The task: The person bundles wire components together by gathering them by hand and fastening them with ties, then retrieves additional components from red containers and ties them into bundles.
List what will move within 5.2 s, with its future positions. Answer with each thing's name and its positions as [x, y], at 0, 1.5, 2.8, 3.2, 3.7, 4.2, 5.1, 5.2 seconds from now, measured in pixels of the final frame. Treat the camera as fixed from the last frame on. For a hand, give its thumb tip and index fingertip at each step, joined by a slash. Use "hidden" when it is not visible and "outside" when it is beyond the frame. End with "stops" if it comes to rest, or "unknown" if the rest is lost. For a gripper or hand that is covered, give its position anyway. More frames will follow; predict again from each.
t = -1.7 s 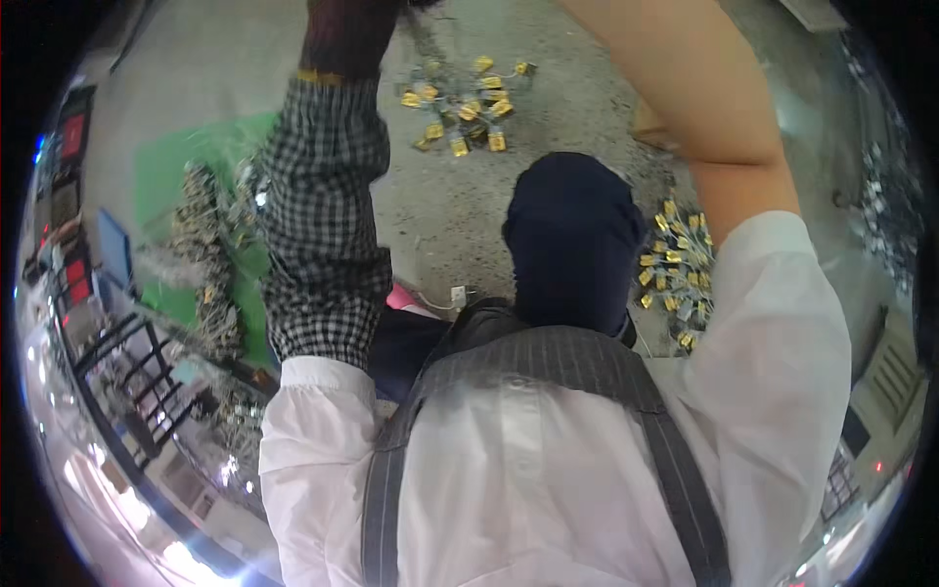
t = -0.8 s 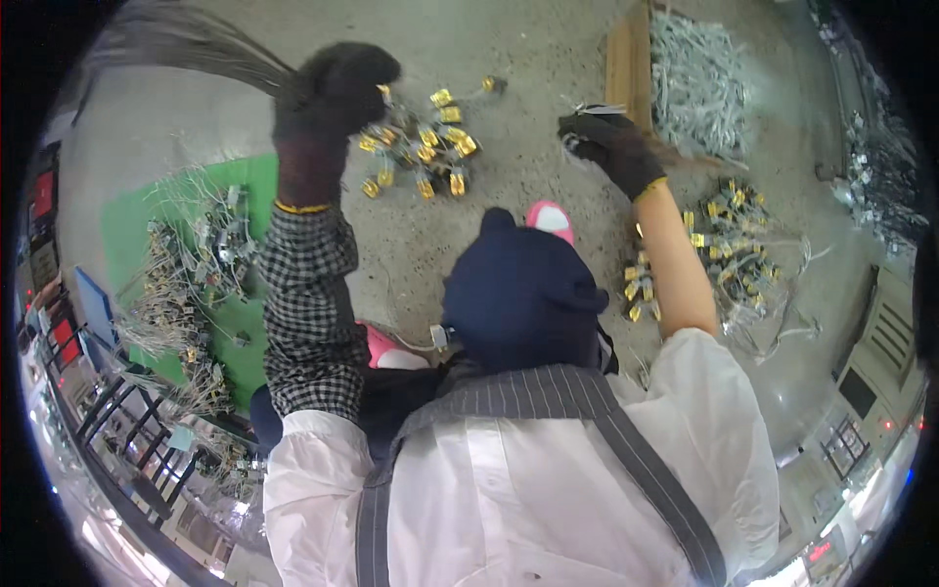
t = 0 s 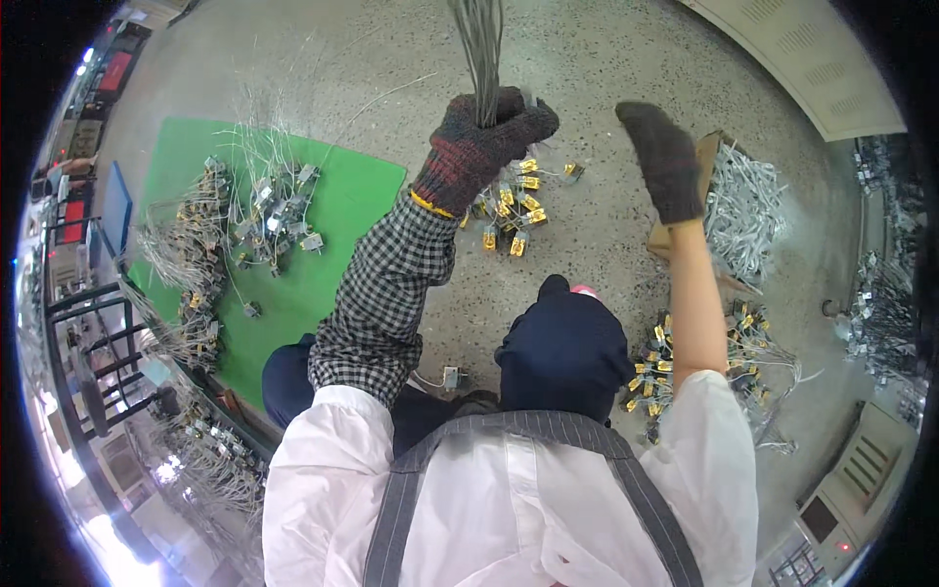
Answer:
wire bundle with yellow-labelled components: [502, 176] [457, 172] [458, 170] [480, 164] [497, 159] [484, 182] [489, 166] [490, 166]
white tie strip: hidden [504, 179] [461, 85] [487, 65] [505, 121] [505, 135] [489, 94] [517, 73]
left hand: [552, 118]/[553, 119] [545, 140]/[551, 103] [429, 91]/[472, 81] [420, 91]/[511, 89] [480, 144]/[472, 117] [484, 119]/[502, 93] [445, 97]/[460, 87] [449, 86]/[475, 97]
right hand: [629, 143]/[623, 129] [574, 121]/[585, 125] [495, 100]/[483, 100] [497, 101]/[490, 94] [560, 126]/[562, 112] [510, 117]/[495, 102] [510, 95]/[505, 94] [509, 91]/[511, 100]

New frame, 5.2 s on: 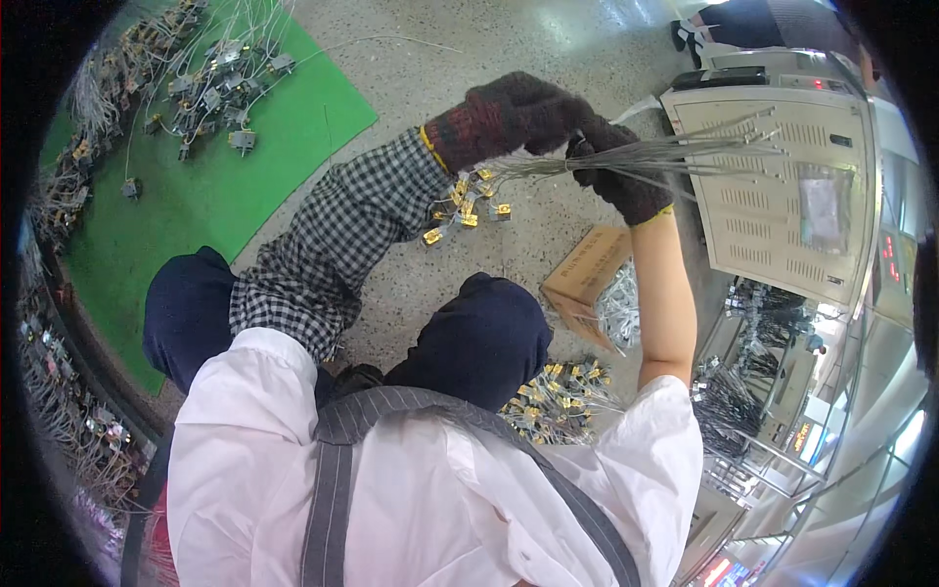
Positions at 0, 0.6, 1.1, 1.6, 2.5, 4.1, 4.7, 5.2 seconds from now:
wire bundle with yellow-labelled components: [514, 170] [503, 170] [502, 168] [495, 178] [579, 182] stops
white tie strip: [602, 129] [563, 129] [570, 158] [550, 158] hidden hidden hidden hidden
single grey component with wire: [242, 139] [242, 139] [242, 139] [242, 139] [242, 139] [242, 139] [255, 130] [253, 92]
left hand: [563, 103]/[557, 118] [584, 119]/[586, 112] [548, 134]/[567, 111] [548, 201]/[523, 183] [654, 216]/[635, 203] [238, 99]/[204, 68] [193, 86]/[192, 88] [226, 54]/[227, 52]
right hand: [578, 132]/[565, 135] [565, 144]/[559, 115] [605, 160]/[602, 153] [700, 132]/[685, 134] [575, 270]/[579, 264] [355, 10]/[350, 10] [328, 86]/[327, 91] [238, 58]/[265, 69]

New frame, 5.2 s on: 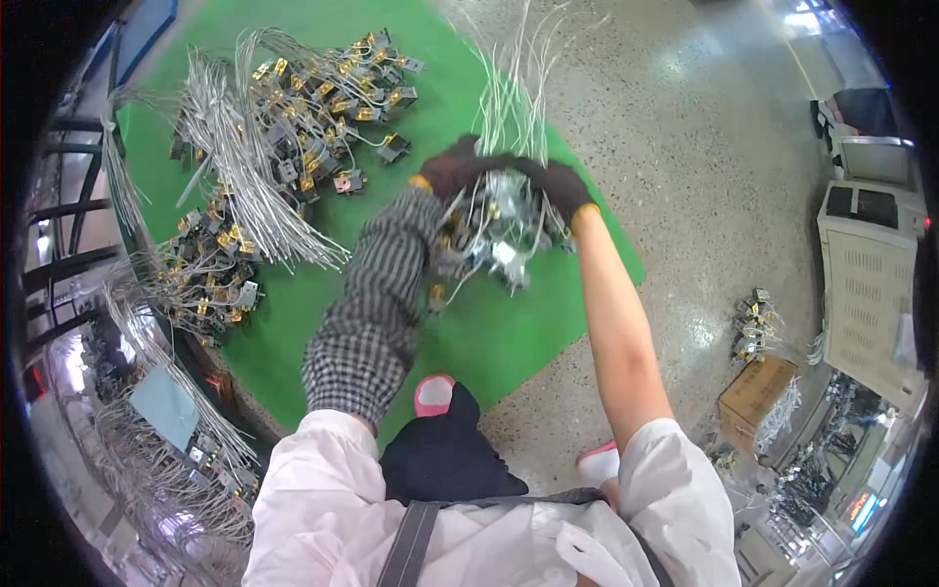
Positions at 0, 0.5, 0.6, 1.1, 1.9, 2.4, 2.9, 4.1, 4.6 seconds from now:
wire bundle with grey and yellow components: [503, 198] [540, 230] [510, 231] [641, 329] [706, 355] [747, 399] [755, 394] [746, 357] [731, 348]
single grey component with wire: [565, 242] [563, 349] [543, 360] hidden hidden hidden hidden [805, 408] [805, 408]
left hand: [511, 165]/[483, 139] [560, 216]/[539, 170] [517, 209]/[502, 159] [643, 341]/[649, 338] [720, 302]/[725, 293] [767, 365]/[780, 333] [796, 414]/[814, 363] [795, 322]/[786, 312] [765, 313]/[752, 307]
right hand: [514, 163]/[529, 170] [562, 184]/[571, 186] [516, 197]/[548, 175] [683, 318]/[681, 298] [821, 388]/[866, 280] [855, 442]/[858, 425] [870, 410]/[870, 381] [621, 360]/[626, 352] [569, 349]/[580, 323]

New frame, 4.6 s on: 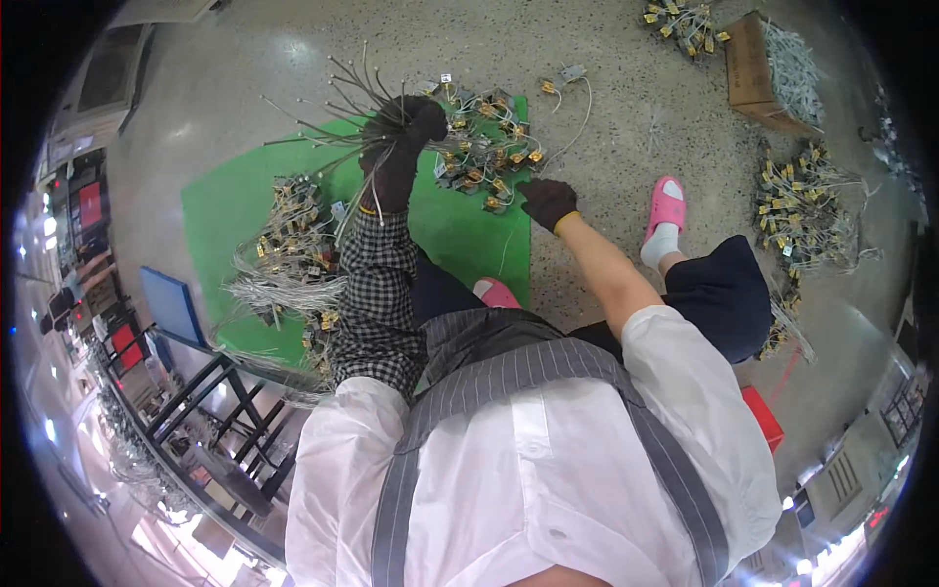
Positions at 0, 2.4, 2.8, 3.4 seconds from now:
wire bundle with grey and yellow components: [458, 139] [472, 80] [510, 89] [374, 190]
left hand: [430, 109]/[436, 109] [525, 85]/[518, 34] [549, 68]/[562, 55] [321, 65]/[300, 49]
right hand: [527, 202]/[515, 181] outside [497, 48]/[486, 25] [182, 179]/[168, 153]

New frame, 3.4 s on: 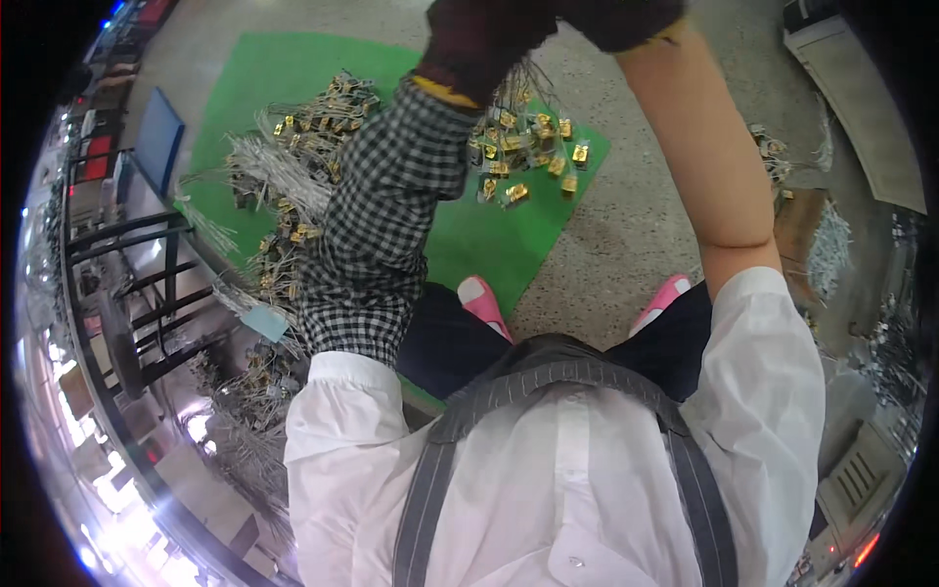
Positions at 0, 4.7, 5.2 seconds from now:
wire bundle with grey and yellow components: [521, 110] [552, 116] [525, 161]
left hand: outside outside [501, 49]/[500, 49]

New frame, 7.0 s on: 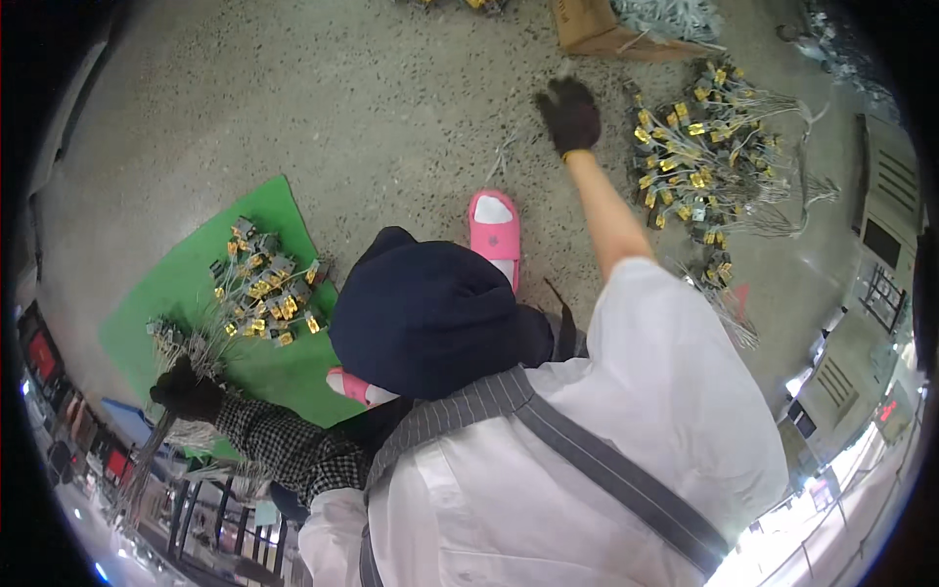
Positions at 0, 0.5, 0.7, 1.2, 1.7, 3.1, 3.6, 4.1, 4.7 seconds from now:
wire bundle with grey and yellow components: [246, 301] [250, 307] [251, 295] [261, 293] [225, 318] [209, 353] [209, 340] [207, 369] [216, 366]
white tie strip: hidden hidden hidden outside [163, 172] [171, 292] [186, 341] [209, 393] [187, 357]
left hand: [159, 383]/[175, 380] [180, 381]/[189, 377] [172, 377]/[181, 370] [182, 374]/[179, 363] [181, 342]/[172, 329] [184, 346]/[188, 337] [172, 327]/[179, 315] [181, 365]/[156, 337] [147, 362]/[179, 344]
right hand: [533, 104]/[553, 80] [542, 248]/[548, 227] [684, 91]/[694, 84] outside [153, 121]/[164, 131] [153, 277]/[161, 268] [182, 65]/[173, 74] [187, 374]/[180, 369] [165, 365]/[174, 340]

